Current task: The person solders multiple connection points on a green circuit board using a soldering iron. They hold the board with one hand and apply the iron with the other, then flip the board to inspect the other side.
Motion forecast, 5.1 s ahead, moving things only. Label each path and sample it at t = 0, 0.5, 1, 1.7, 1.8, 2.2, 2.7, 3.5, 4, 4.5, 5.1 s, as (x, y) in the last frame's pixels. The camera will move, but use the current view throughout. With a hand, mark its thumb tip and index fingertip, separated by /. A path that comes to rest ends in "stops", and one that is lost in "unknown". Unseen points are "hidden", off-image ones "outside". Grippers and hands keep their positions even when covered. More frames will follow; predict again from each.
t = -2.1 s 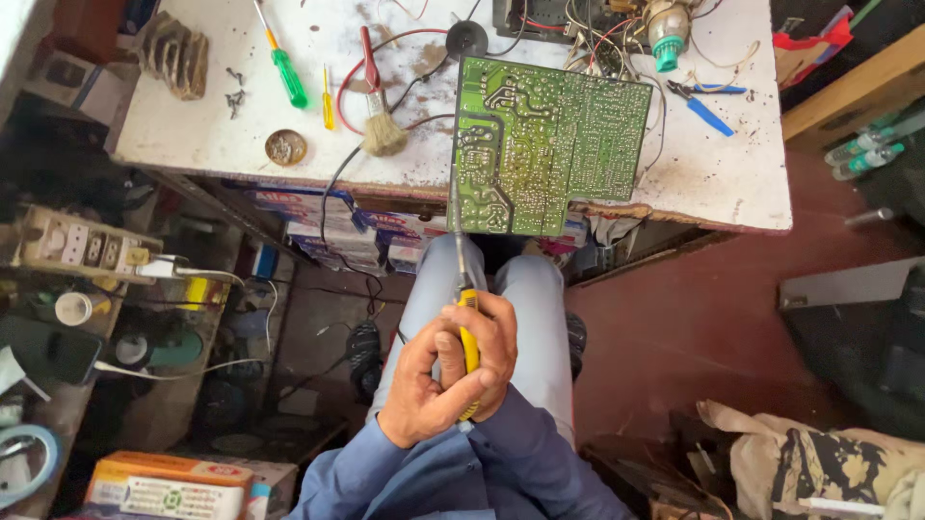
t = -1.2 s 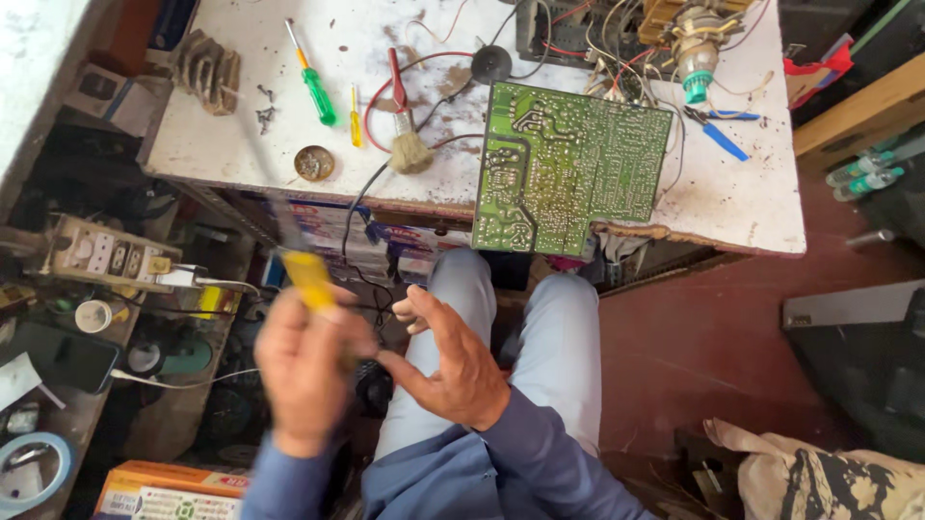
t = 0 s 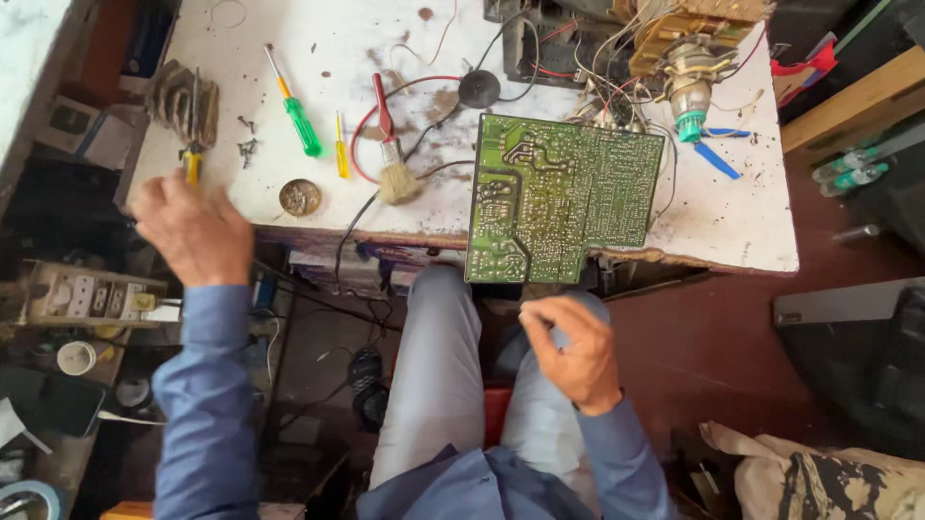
left hand: (221, 191)/(190, 176) (480, 155)/(476, 145) (478, 119)/(488, 125) (485, 111)/(510, 128) (484, 112)/(512, 129) (485, 113)/(512, 130) (485, 115)/(508, 122) (474, 115)/(503, 122) (485, 127)/(506, 120) (483, 125)/(504, 122) (488, 127)/(499, 130)
right hand: (527, 314)/(529, 305) (545, 139)/(559, 113) (531, 165)/(537, 122) (528, 173)/(540, 123) (527, 172)/(538, 121) (527, 171)/(540, 122) (525, 170)/(538, 128) (540, 135)/(538, 127) (524, 133)/(530, 125) stops

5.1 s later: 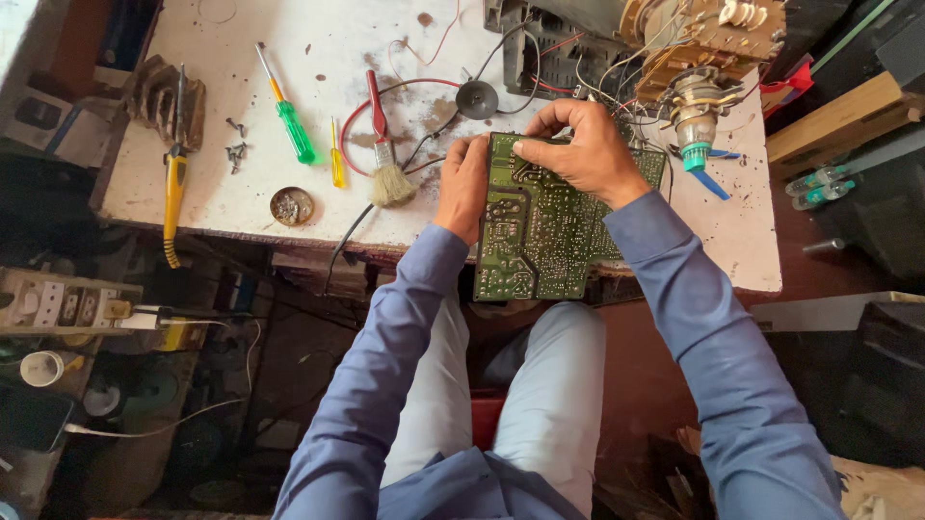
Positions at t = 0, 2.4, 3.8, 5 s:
green circuit board: (561, 214) (514, 199) (553, 194) (541, 188)
dark gray flyback transformer: hidden hidden (554, 187) (609, 151)
left hand: (481, 136)/(492, 139) (498, 215)/(465, 166) (587, 215)/(559, 168) (498, 272)/(495, 196)
right hand: (520, 148)/(529, 137) (652, 237)/(655, 212) (543, 264)/(606, 197) (622, 169)/(638, 136)

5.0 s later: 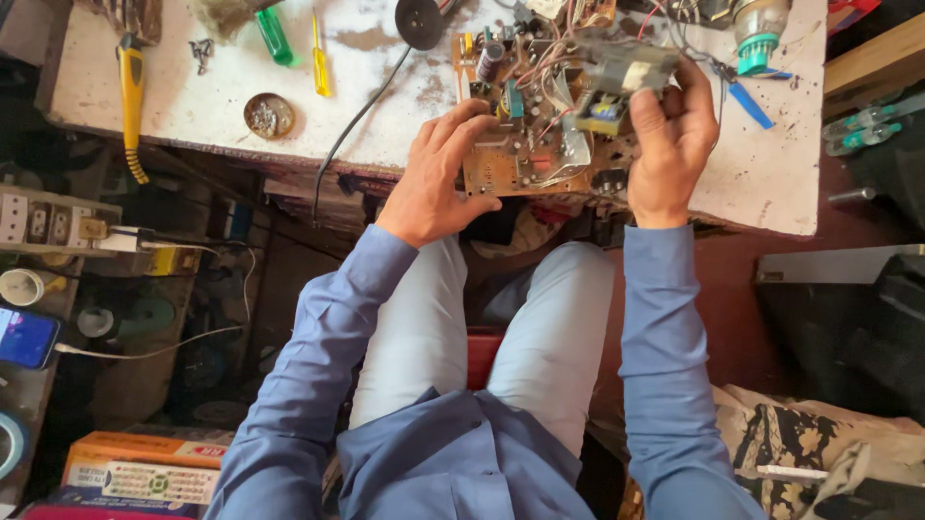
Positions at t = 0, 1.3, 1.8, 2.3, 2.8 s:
left hand: (492, 209)/(492, 120) (291, 224)/(267, 215) (277, 223)/(244, 212) (271, 224)/(244, 216) (345, 276)/(326, 259)
right hand: (640, 90)/(663, 51) (678, 225)/(673, 219) (572, 233)/(574, 230) (463, 282)/(466, 271) (453, 205)/(466, 179)

